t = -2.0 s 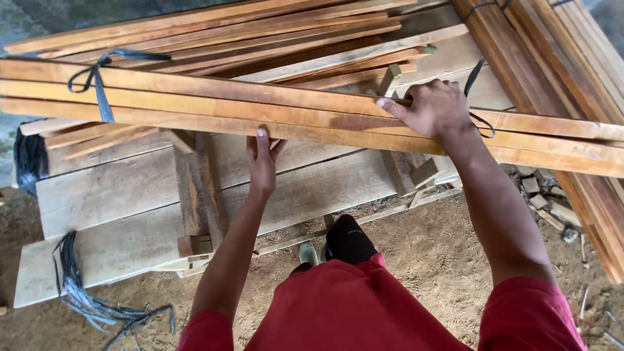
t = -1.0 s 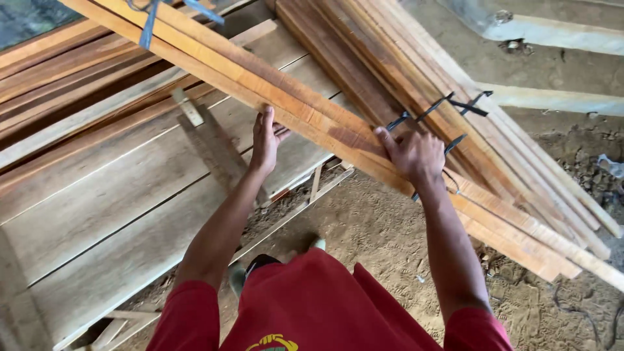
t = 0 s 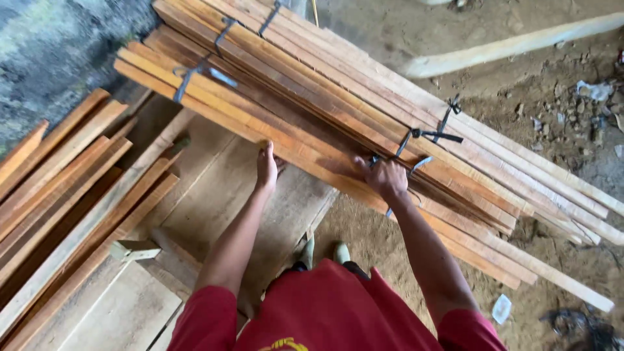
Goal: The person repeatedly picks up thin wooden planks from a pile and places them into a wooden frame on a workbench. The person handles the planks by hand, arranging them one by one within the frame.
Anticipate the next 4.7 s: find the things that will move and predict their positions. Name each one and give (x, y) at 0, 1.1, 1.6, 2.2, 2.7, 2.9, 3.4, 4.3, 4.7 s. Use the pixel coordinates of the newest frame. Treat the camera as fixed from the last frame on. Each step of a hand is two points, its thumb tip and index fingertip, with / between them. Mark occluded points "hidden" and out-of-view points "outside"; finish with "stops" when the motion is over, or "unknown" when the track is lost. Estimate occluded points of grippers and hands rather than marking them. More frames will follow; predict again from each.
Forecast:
tied bundle of wooden planks: (317, 156) (313, 151) (307, 139) (299, 133) (286, 140) (288, 137) (305, 136) (325, 89) (325, 89)
left hand: (268, 138)/(267, 142) (287, 151)/(258, 139) (289, 138)/(258, 124) (322, 150)/(292, 150) (327, 155)/(310, 132) (327, 154)/(315, 132) (323, 157)/(316, 135) (222, 307)/(217, 284) outside
right hand: (360, 161)/(378, 181) (326, 182)/(329, 150) (317, 151)/(319, 150) (341, 182)/(325, 153) (329, 185)/(353, 140) (332, 188)/(355, 143) (333, 185)/(348, 141) (256, 255)/(253, 236) (196, 325)/(216, 282)

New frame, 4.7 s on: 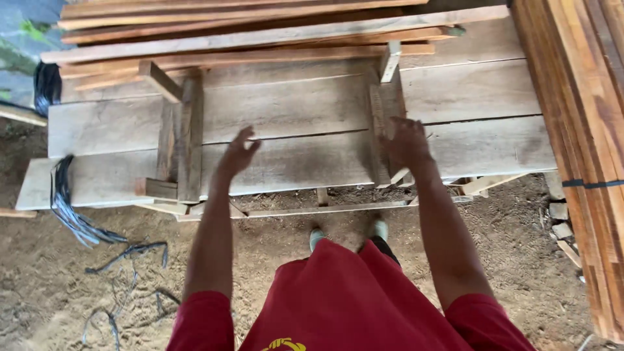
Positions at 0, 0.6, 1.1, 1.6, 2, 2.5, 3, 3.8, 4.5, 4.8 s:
left hand: (262, 145)/(252, 128) (203, 179)/(179, 153) (195, 153)/(173, 136) (193, 144)/(173, 120) (192, 122)/(172, 102) (187, 115)/(169, 96) (182, 119)/(163, 97) (186, 136)/(166, 111) (183, 136)/(170, 114) (188, 134)/(175, 111)
right hand: (373, 131)/(396, 127) (365, 137)/(387, 111) (365, 125)/(381, 99) (361, 116)/(379, 97) (360, 111)/(376, 88) (350, 110)/(367, 87) (348, 113)/(364, 90) (345, 117)/(361, 97) (340, 122)/(359, 102) (340, 120)/(352, 99)

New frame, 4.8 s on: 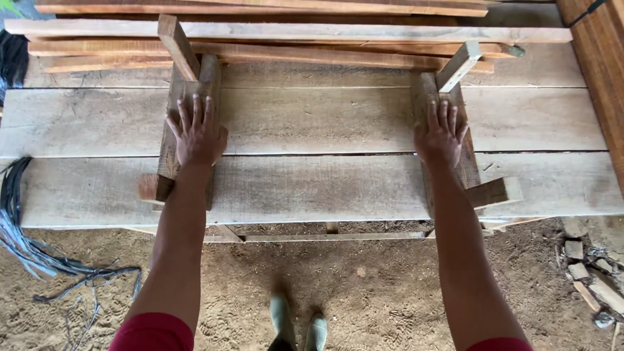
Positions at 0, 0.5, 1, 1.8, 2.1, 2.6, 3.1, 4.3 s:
left hand: (223, 130)/(209, 99) (229, 127)/(213, 96) (223, 111)/(211, 80) (233, 106)/(219, 89) (260, 77)/(255, 68) (254, 23)/(253, 7) outside outside
right hand: (417, 126)/(432, 102) (418, 127)/(436, 100) (416, 112)/(438, 86) (397, 87)/(414, 83) (389, 45)/(389, 49) outside outside outside

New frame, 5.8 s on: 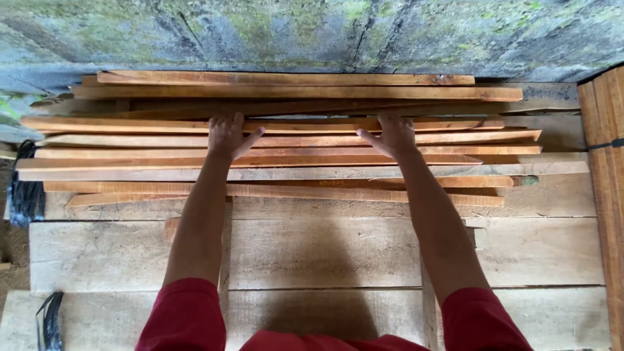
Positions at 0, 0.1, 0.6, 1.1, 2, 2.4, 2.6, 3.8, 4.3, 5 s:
orange plank with dark knot: (268, 126) (271, 132) (282, 144) (267, 151) (282, 232) (307, 230) (313, 224) (303, 260) (302, 322) (305, 323)
left hand: (264, 131)/(239, 126) (261, 144)/(244, 131) (267, 151)/(255, 134) (253, 150)/(240, 135) (233, 217)/(233, 218) (271, 223)/(263, 218) (266, 218)/(263, 216) (271, 261)/(251, 242) (271, 319)/(256, 303) (255, 303)/(243, 309)
right hand: (360, 133)/(380, 126) (362, 137)/(380, 129) (369, 158)/(384, 139) (388, 160)/(395, 155) (408, 219)/(412, 220) (395, 229)/(404, 225) (391, 217)/(398, 222) (379, 264)/(397, 251) (371, 324)/(388, 309) (373, 323)/(391, 309)

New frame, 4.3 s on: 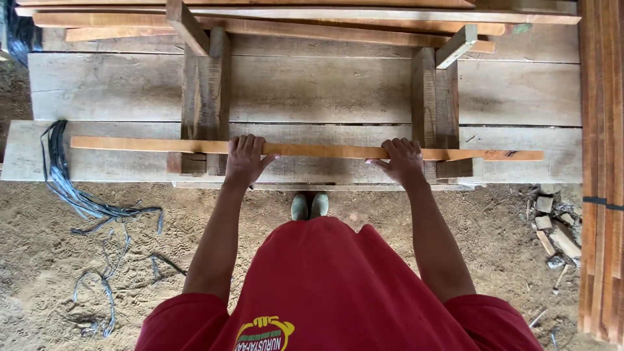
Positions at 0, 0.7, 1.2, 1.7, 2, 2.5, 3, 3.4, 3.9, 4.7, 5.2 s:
left hand: (278, 154)/(263, 143) (262, 141)/(251, 152) (322, 152)/(313, 152) (250, 142)/(244, 151) (251, 141)/(247, 152) (259, 145)/(247, 151) (259, 102)/(257, 101) (255, 37)/(255, 39) (253, 8)/outside (250, 11)/outside (247, 8)/outside
right hand: (370, 161)/(385, 148) (372, 161)/(388, 153) (322, 152)/(327, 152) (397, 147)/(405, 159) (399, 145)/(404, 156) (395, 149)/(396, 144) (379, 97)/(383, 93) (386, 32)/(389, 24) (379, 8)/outside (382, 11)/outside (400, 9)/outside

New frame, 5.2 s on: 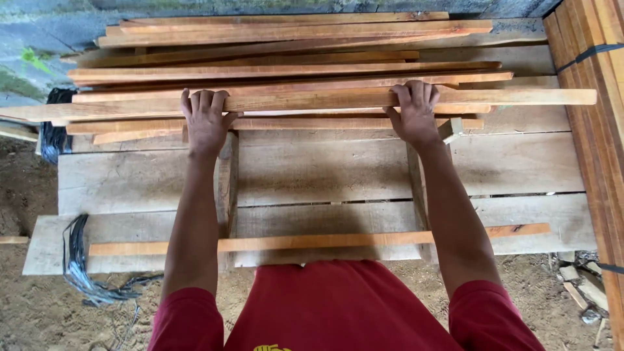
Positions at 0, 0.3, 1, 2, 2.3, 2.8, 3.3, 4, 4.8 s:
long reddish plank with pale tapered tip: (297, 100) (298, 139) (287, 231) (304, 234) (307, 235) (308, 230) (308, 226) (310, 224) (310, 234)
left hand: (237, 118)/(224, 96) (231, 154)/(217, 137) (255, 239)/(248, 224) (246, 240)/(240, 231) (253, 248)/(247, 233) (237, 245)/(235, 231) (305, 233)/(307, 226) (229, 236)/(223, 234) (243, 224)/(231, 224)
right hand: (387, 112)/(393, 89) (378, 148)/(399, 125) (381, 235)/(390, 219) (397, 238)/(401, 224) (390, 240)/(394, 225) (402, 238)/(403, 223) (332, 237)/(329, 229) (421, 232)/(422, 229) (404, 232)/(414, 231)

